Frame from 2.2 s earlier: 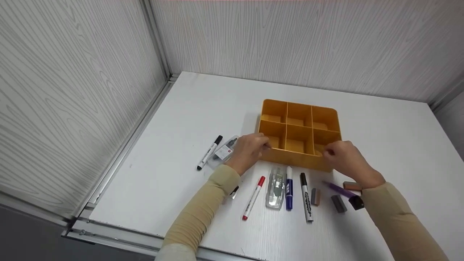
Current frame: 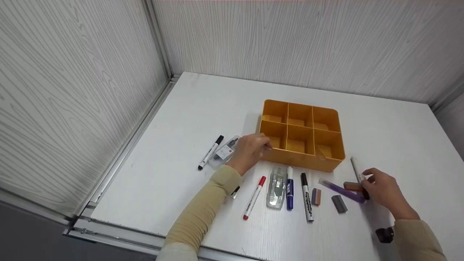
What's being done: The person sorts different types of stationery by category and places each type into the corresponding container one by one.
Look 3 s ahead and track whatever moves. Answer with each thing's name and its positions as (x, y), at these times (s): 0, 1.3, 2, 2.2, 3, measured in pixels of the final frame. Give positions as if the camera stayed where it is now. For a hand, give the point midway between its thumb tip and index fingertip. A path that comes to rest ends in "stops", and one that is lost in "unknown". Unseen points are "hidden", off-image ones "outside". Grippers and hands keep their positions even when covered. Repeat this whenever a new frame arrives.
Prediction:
white marker with black cap: (359, 176) (363, 160) (348, 145) (340, 143) (312, 144)
right hand: (358, 175) (365, 167) (351, 151) (345, 149) (315, 150)

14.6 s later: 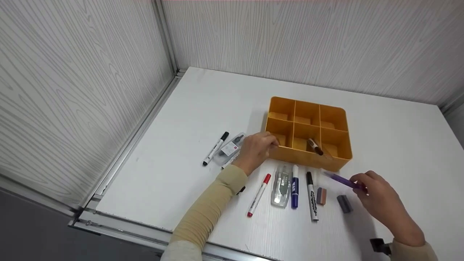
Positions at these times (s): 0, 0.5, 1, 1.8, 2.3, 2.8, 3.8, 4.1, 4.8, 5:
purple pen with clear cap: (345, 181) (336, 161) (324, 143) (312, 142) (310, 143) stops
right hand: (350, 184) (341, 167) (329, 146) (307, 146) (305, 146) (302, 146) (350, 151) (353, 163) (334, 195) (333, 200)

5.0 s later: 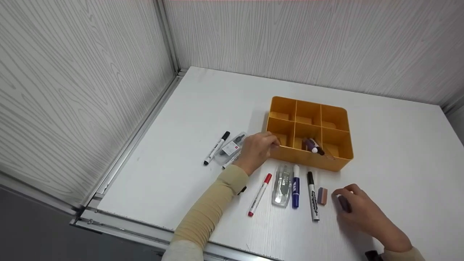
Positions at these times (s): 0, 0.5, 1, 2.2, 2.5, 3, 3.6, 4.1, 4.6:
dark gray eraser: (344, 203) (345, 199) (340, 189) (309, 149) (298, 142) (291, 139) hidden hidden hidden
right hand: (334, 200) (336, 195) (330, 186) (301, 149) (290, 141) (286, 136) (276, 141) stops

